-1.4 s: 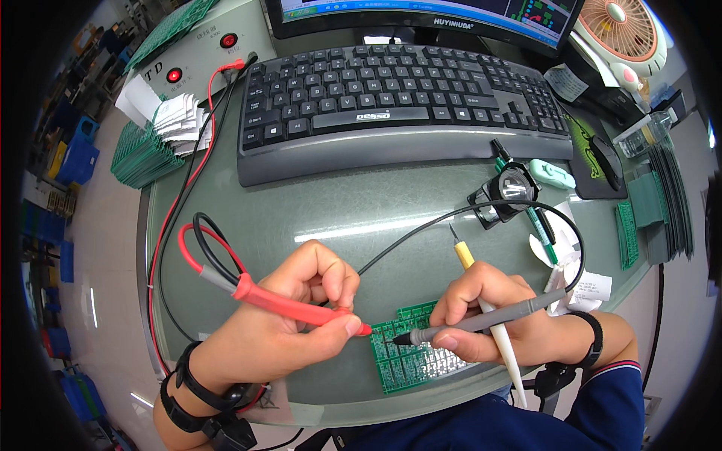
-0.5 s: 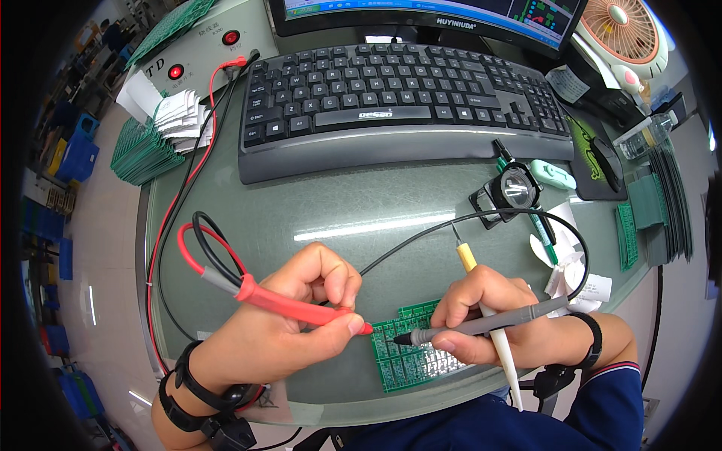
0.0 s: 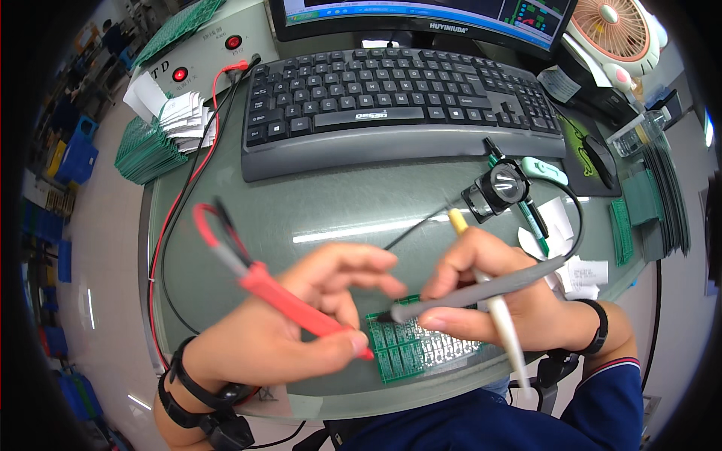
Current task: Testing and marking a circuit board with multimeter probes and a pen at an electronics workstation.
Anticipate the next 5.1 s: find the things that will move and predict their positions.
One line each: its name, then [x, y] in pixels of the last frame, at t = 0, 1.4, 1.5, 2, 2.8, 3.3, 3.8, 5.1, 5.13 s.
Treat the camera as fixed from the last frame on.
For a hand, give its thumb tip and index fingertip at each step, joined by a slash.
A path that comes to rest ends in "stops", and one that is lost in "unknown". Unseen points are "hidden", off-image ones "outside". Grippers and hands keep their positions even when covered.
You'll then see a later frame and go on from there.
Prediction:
red multimeter probe: [299, 311] [333, 401] [333, 400] [337, 398] [234, 310] [264, 286] [430, 300] [418, 297] [418, 297]
gray multimeter probe: [474, 293] [348, 369] [350, 367] [355, 361] [202, 257] [225, 223] [416, 259] [407, 258] [407, 259]
white-handled craft knife: [492, 295] [516, 349] [513, 348] [509, 347] [659, 271] [617, 226] [634, 220] [545, 104] [544, 106]
green circuit board panel: [420, 345] [443, 324] [443, 323] [446, 321] [641, 211] [614, 215] [619, 231] stops
left hand: [364, 338]/[372, 281] [384, 408]/[421, 394] [385, 409]/[421, 394] [383, 407]/[419, 392] [229, 256]/[281, 284] [263, 210]/[300, 257] [480, 302]/[471, 286] [459, 306]/[451, 289] [459, 306]/[451, 289]
right hand: [422, 326]/[436, 291] [452, 343]/[470, 325] [449, 342]/[470, 327] [445, 340]/[463, 325] [641, 251]/[660, 237] [606, 218]/[621, 203] [618, 204]/[630, 179] [531, 82]/[535, 86] [531, 82]/[535, 86]

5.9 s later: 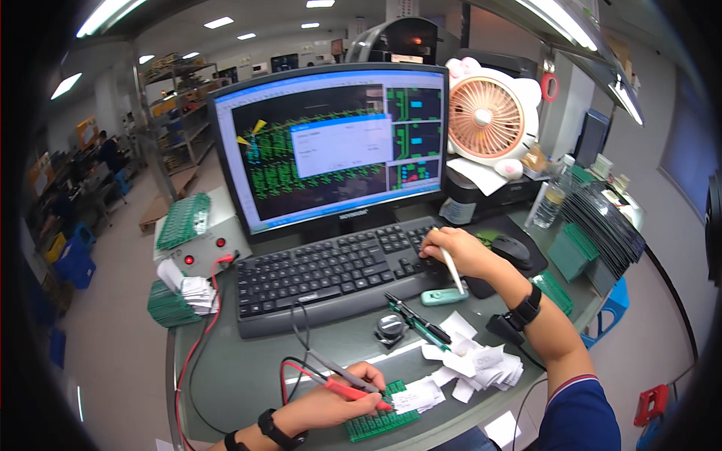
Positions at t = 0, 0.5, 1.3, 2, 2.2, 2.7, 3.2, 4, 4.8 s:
red multimeter probe: [353, 393] [303, 350] [295, 347] [266, 371] [267, 370] [265, 368] [294, 353] [255, 399] [285, 428]
gray multimeter probe: [342, 372] [288, 333] [280, 328] [252, 352] [253, 351] [252, 350] [278, 329] [246, 373] [357, 372]
white-handled craft knife: [449, 262] [473, 258] [478, 257] [422, 404] [423, 402] [424, 402] [391, 420] [402, 402] [399, 374]
green circuit board panel: [380, 416] [380, 416] [380, 416] [372, 412] [371, 411] [371, 412] [363, 417] [335, 417] [326, 437]
left hand: [382, 399]/[383, 390] [312, 334]/[332, 341] [297, 329]/[319, 330] [264, 347]/[296, 361] [266, 348]/[297, 361] [265, 346]/[296, 360] [295, 333]/[313, 340] [236, 354]/[280, 391] [302, 413]/[313, 436]
right hand: [426, 254]/[428, 250] [461, 240]/[462, 241] [454, 243]/[456, 237] [413, 426]/[399, 396] [415, 425]/[402, 397] [415, 424]/[402, 396] [383, 438]/[367, 405] [371, 432]/[362, 398] [331, 379]/[348, 373]

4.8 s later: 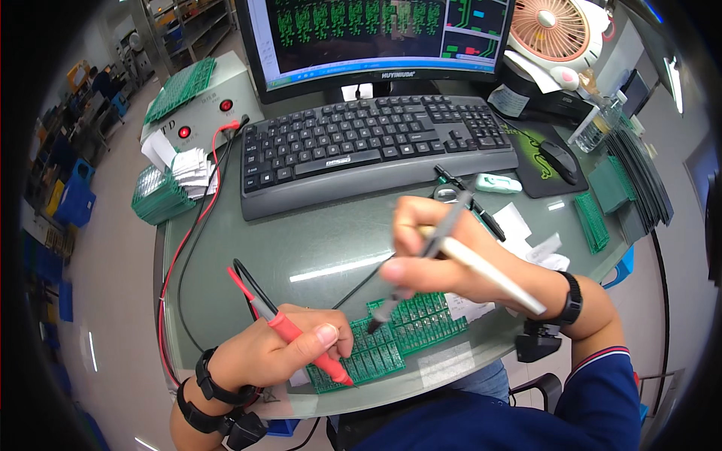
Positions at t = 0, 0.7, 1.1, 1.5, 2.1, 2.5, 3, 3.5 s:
red multimeter probe: [306, 346] [306, 351] [294, 327] [294, 330] [295, 333] [295, 338] [294, 336] [295, 343]
gray multimeter probe: [421, 259] [445, 288] [446, 295] stops
white-handled craft knife: [479, 266] [458, 295] stops
left hand: [333, 323]/[339, 354] [334, 332]/[335, 359] [337, 318]/[339, 328] unknown
right hand: [383, 269]/[405, 260] [405, 315]/[418, 298] [402, 321]/[418, 301] stops

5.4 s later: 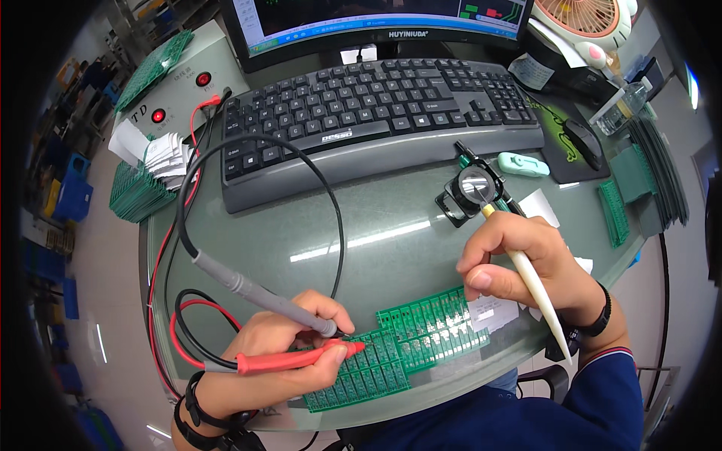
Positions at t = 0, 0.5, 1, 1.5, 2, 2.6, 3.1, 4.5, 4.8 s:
red multimeter probe: [293, 360] [293, 362] [284, 355] [279, 355] [329, 399] [334, 406] hidden hidden hidden
gray multimeter probe: [271, 300] [264, 302] [249, 286] [227, 318] [323, 359] [323, 366] hidden hidden hidden
white-handled craft knife: [530, 276] [526, 277] [513, 290] [481, 341] [524, 213] [594, 191] [494, 310] [481, 274] [468, 286]
green circuit board panel: [357, 373] [357, 373] [357, 373] [369, 355] [380, 328] [377, 326] [381, 332] [365, 329] [365, 324]
green circuit board panel with paper label: [435, 328] [435, 328] [435, 328] [418, 342] [445, 323] [446, 321] [461, 334] [401, 336] [396, 332]
black folding magnifier: [470, 192] [470, 192] [470, 192] [470, 192] [463, 193] [540, 150] [447, 321] [465, 277] [449, 290]
left hand: [346, 357]/[342, 331] [345, 359]/[341, 332] [336, 345]/[333, 322] [307, 336]/[347, 344] [383, 402]/[421, 394] [393, 403]/[426, 398] [409, 412]/[408, 403] [374, 387]/[384, 390] [374, 366]/[382, 377]
right hand: [471, 282]/[471, 271] [466, 288]/[466, 275] [454, 317]/[457, 287] [455, 371]/[454, 324] [495, 207]/[500, 181] [544, 178]/[543, 181] [483, 314]/[469, 300] [477, 300]/[476, 283] [465, 298]/[464, 286]

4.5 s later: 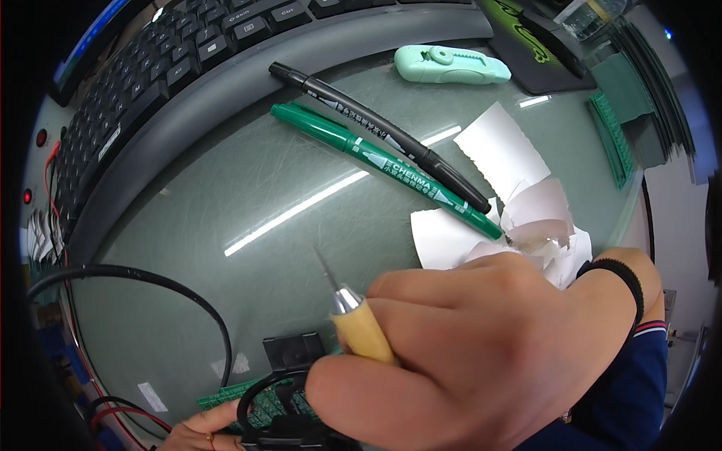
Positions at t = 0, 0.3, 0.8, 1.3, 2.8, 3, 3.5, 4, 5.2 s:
red multimeter probe: hidden hidden hidden hidden hidden [100, 424] outside outside hidden
white-handled craft knife: [368, 338] [361, 339] [361, 336] [412, 365] outside [523, 386] [513, 204] [571, 172] [341, 385]
green circuit board panel: [231, 404] [227, 400] [228, 400] hidden outside outside [257, 413] [259, 400] hidden
green circuit board panel with paper label: [288, 400] [278, 398] [276, 396] [286, 417] outside [348, 398] [339, 405] [343, 398] [277, 408]
black folding magnifier: [288, 400] [287, 395] [290, 391] [315, 436] hidden hidden [333, 270] [369, 209] [270, 419]
right hand: [366, 388]/[340, 382] [363, 355]/[343, 351] [374, 373]/[344, 374] [378, 352]/[372, 345] outside [464, 427]/[488, 391] [447, 202]/[431, 143] [486, 140]/[507, 101] [342, 395]/[323, 400]

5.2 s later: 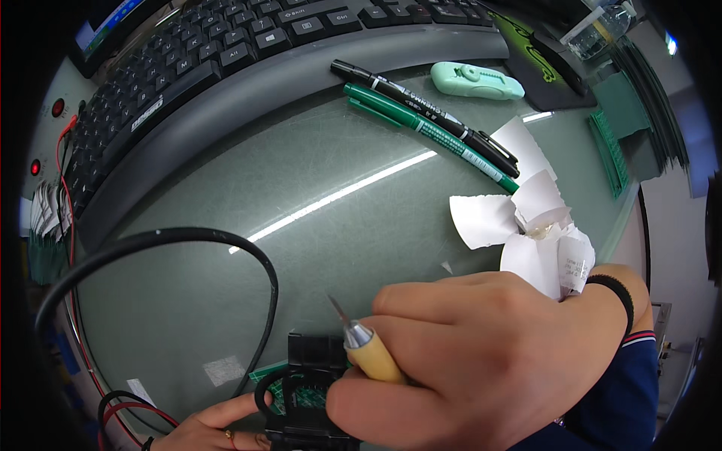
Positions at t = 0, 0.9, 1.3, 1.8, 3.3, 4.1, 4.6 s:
white-handled craft knife: [377, 361] [372, 360] [363, 348] [368, 355] hidden hidden [429, 213]
green circuit board panel with paper label: [299, 395] [299, 392] [286, 386] [287, 392] [287, 391] [289, 391] [379, 385]
black folding magnifier: [307, 397] [306, 390] [294, 384] [293, 387] hidden hidden [321, 232]
left hand: outside outside outside outside outside outside [56, 319]/[138, 306]
right hand: [375, 373]/[362, 374] [382, 380]/[363, 381] [352, 382]/[335, 385] [357, 377]/[344, 375] unknown

